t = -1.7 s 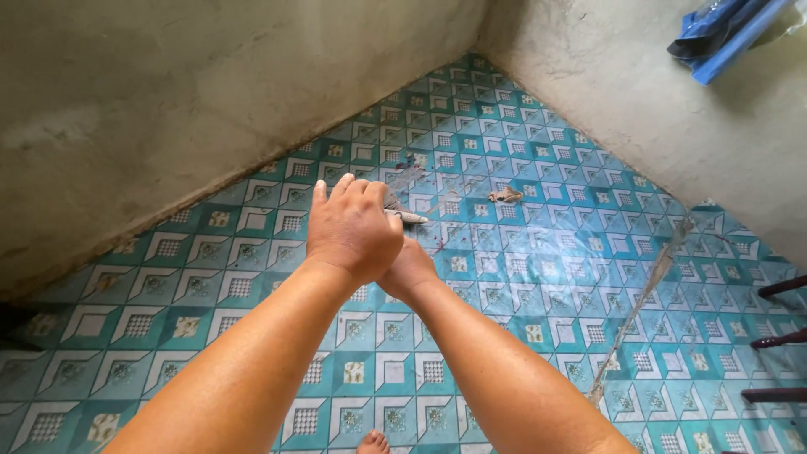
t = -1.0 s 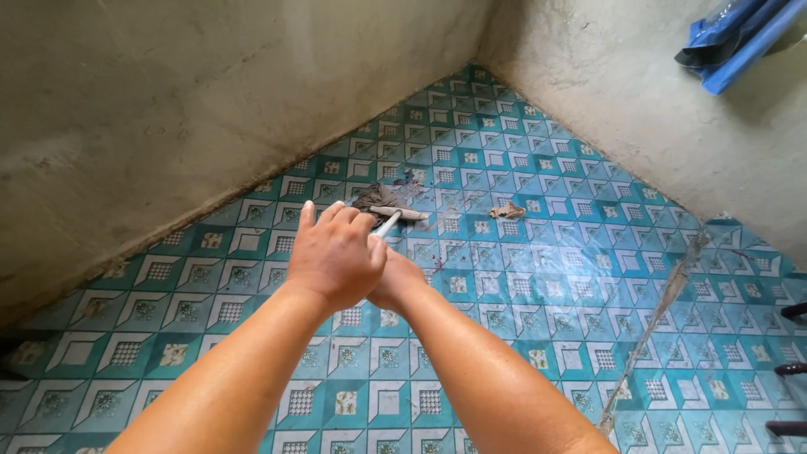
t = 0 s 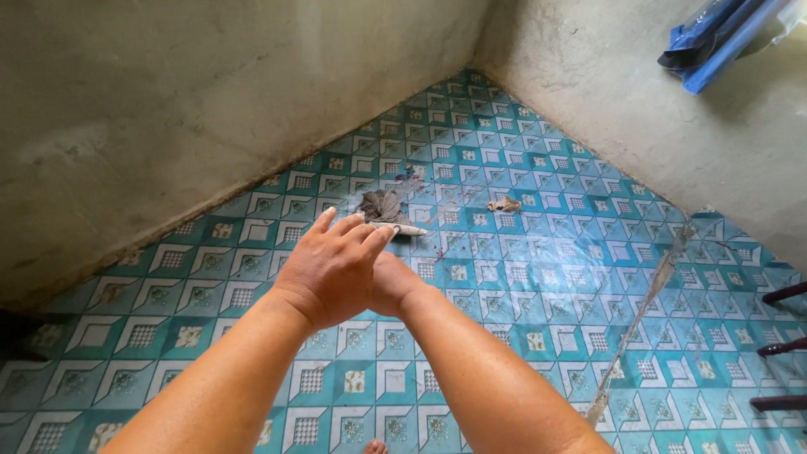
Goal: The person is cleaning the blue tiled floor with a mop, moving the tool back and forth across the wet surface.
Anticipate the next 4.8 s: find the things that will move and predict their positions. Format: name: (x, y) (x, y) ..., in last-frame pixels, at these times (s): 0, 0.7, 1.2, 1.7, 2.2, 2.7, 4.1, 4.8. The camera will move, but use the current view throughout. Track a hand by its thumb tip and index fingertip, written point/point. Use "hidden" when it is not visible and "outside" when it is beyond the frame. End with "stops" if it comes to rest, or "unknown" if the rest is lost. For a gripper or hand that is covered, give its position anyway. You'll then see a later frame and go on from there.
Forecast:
string mop with pale handle: (393, 227) (376, 300) (364, 299) (382, 282) (420, 243) hidden (440, 243) (400, 272)
left hand: (369, 273)/(388, 227) (296, 297)/(328, 256) (312, 312)/(334, 283) (348, 282)/(366, 250) (393, 233)/(405, 206) (454, 176)/(457, 145) (388, 233)/(413, 217) (369, 283)/(383, 252)
right hand: (339, 287)/(333, 261) (304, 320)/(303, 317) (311, 327)/(316, 313) (324, 314)/(317, 285) (359, 267)/(351, 240) (401, 200)/(399, 168) (368, 256)/(369, 235) (337, 306)/(343, 280)

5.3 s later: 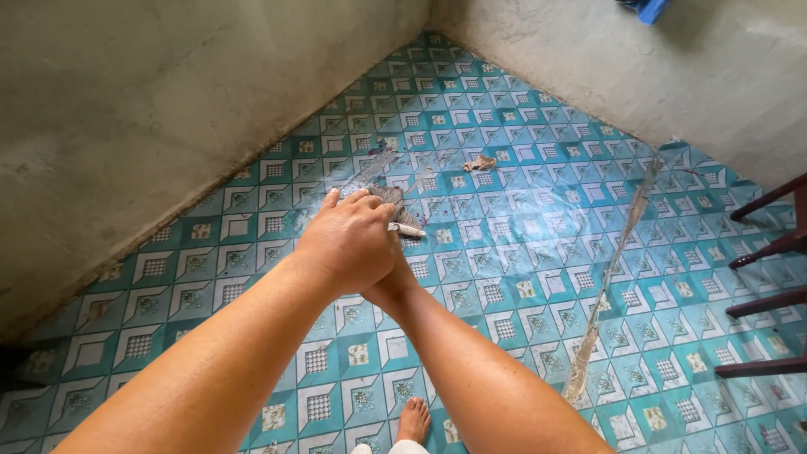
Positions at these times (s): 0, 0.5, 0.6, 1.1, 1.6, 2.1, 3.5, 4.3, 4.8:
string mop with pale handle: (401, 227) (433, 188) (438, 184) (421, 143) (428, 134) (439, 126) (412, 206) (413, 168) (413, 149)
left hand: (383, 235)/(389, 211) (416, 183)/(419, 168) (421, 180)/(422, 167) (439, 175)/(433, 176) (432, 160)/(438, 151) (438, 165)/(437, 152) (403, 228)/(402, 181) (413, 197)/(411, 158) (421, 195)/(434, 164)
right hand: (338, 255)/(338, 229) (369, 209)/(368, 187) (372, 203)/(371, 181) (387, 196)/(386, 177) (390, 195)/(390, 171) (400, 181)/(392, 159) (338, 233)/(328, 215) (371, 222)/(381, 208) (390, 207)/(392, 192)

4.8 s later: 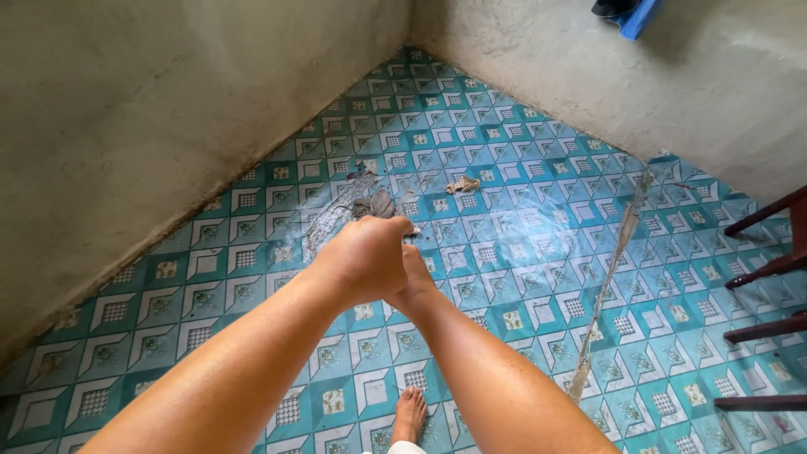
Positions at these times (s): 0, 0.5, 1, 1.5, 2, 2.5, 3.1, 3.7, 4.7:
string mop with pale handle: (382, 211) (410, 174) (424, 155) (422, 147) (430, 154) (430, 176) (401, 239) (394, 243) (417, 205)
left hand: (387, 274)/(403, 233) (433, 229)/(448, 183) (442, 195)/(457, 160) (425, 186)/(442, 156) (397, 188)/(401, 181) (386, 205)/(392, 192) (326, 307)/(318, 299) (302, 321)/(331, 306) (384, 242)/(389, 239)
right hand: (361, 269)/(364, 250) (403, 204)/(389, 202) (399, 211)/(396, 194) (402, 204)/(393, 184) (391, 187)/(393, 161) (360, 214)/(349, 207) (338, 309)/(327, 289) (343, 287)/(333, 289) (381, 247)/(378, 225)

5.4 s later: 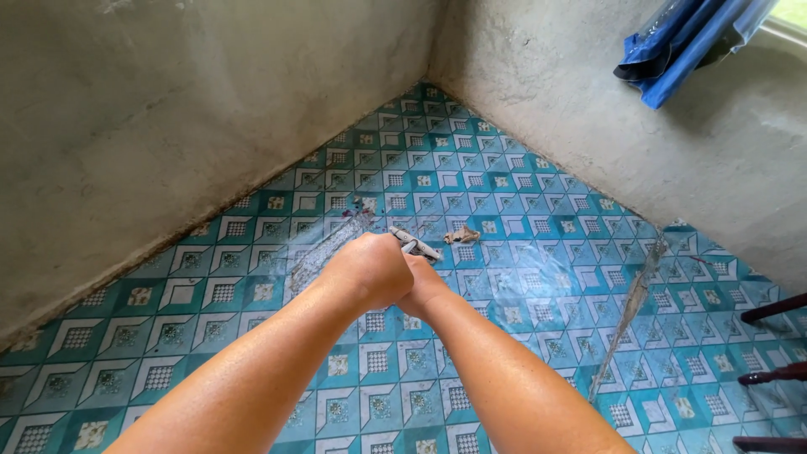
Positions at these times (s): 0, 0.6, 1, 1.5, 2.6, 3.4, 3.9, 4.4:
string mop with pale handle: (411, 246) (417, 238) (405, 249) (367, 284) (391, 252) (421, 207) (424, 190) (423, 183)
left hand: (384, 276)/(388, 274) (385, 271)/(391, 268) (342, 289)/(355, 289) (270, 334)/(277, 332) (360, 332)/(357, 313) (396, 237)/(399, 239) (415, 236)/(408, 232) (397, 249)/(393, 240)
right hand: (372, 273)/(368, 266) (370, 294)/(373, 264) (343, 290)/(346, 272) (297, 312)/(306, 316) (344, 305)/(338, 299) (375, 259)/(372, 252) (404, 222)/(383, 236) (397, 223)/(374, 236)

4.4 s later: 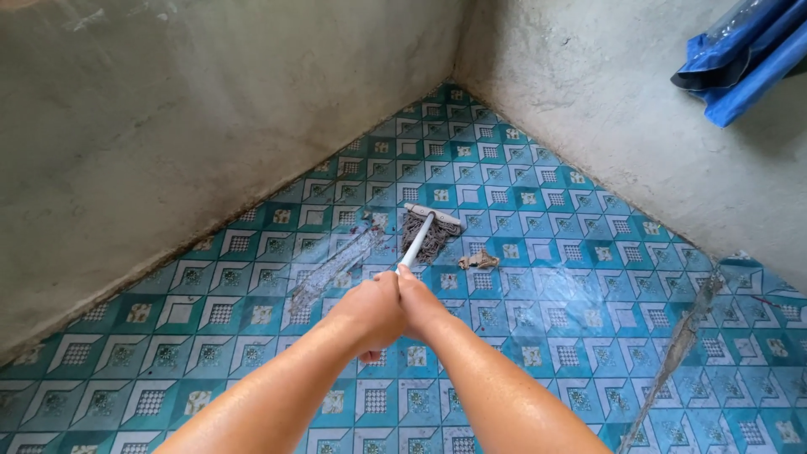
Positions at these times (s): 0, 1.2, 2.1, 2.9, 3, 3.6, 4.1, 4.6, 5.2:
string mop with pale handle: (426, 223) (388, 298) (395, 286) (420, 228) (422, 223) (423, 218) (405, 251) (380, 296) (377, 311)
left hand: (385, 312)/(385, 296) (307, 415)/(319, 384) (354, 382)/(351, 354) (393, 305)/(393, 277) (397, 300)/(395, 271) (376, 303)/(377, 304) (335, 355)/(343, 347) (298, 415)/(311, 400) (322, 403)/(326, 393)
right hand: (397, 263)/(371, 276) (334, 372)/(347, 353) (357, 324)/(344, 327) (397, 260)/(381, 269) (401, 255)/(384, 265) (376, 294)/(373, 277) (352, 327)/(351, 316) (317, 377)/(313, 358) (325, 393)/(331, 342)

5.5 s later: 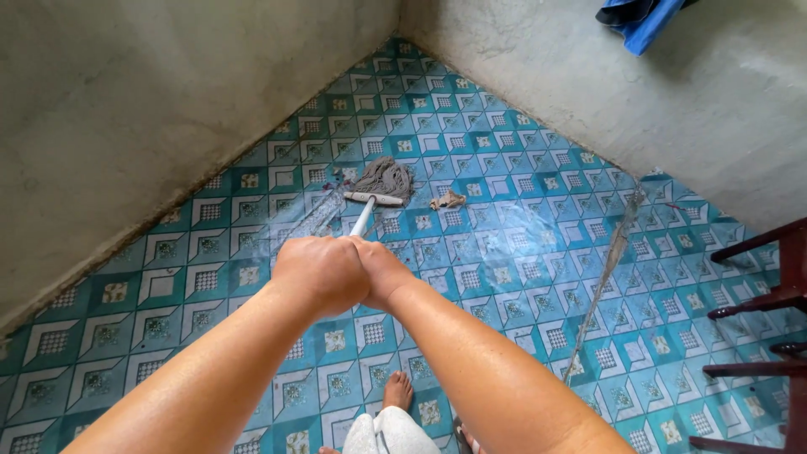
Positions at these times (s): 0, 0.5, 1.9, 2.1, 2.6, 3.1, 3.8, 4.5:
string mop with pale handle: (371, 203) (375, 170) (387, 110) (387, 107) (396, 116) (406, 149) (419, 204) (418, 192)
left hand: (345, 275)/(345, 275) (352, 224)/(355, 224) (372, 155)/(370, 154) (374, 155)/(370, 155) (365, 174)/(366, 172) (340, 210)/(341, 217) (337, 256)/(319, 255) (365, 219)/(372, 214)
right hand: (334, 282)/(332, 249) (341, 240)/(340, 214) (363, 140)/(359, 161) (373, 179)/(360, 143) (365, 180)/(361, 143) (352, 214)/(353, 202) (345, 253)/(355, 246) (360, 213)/(362, 203)

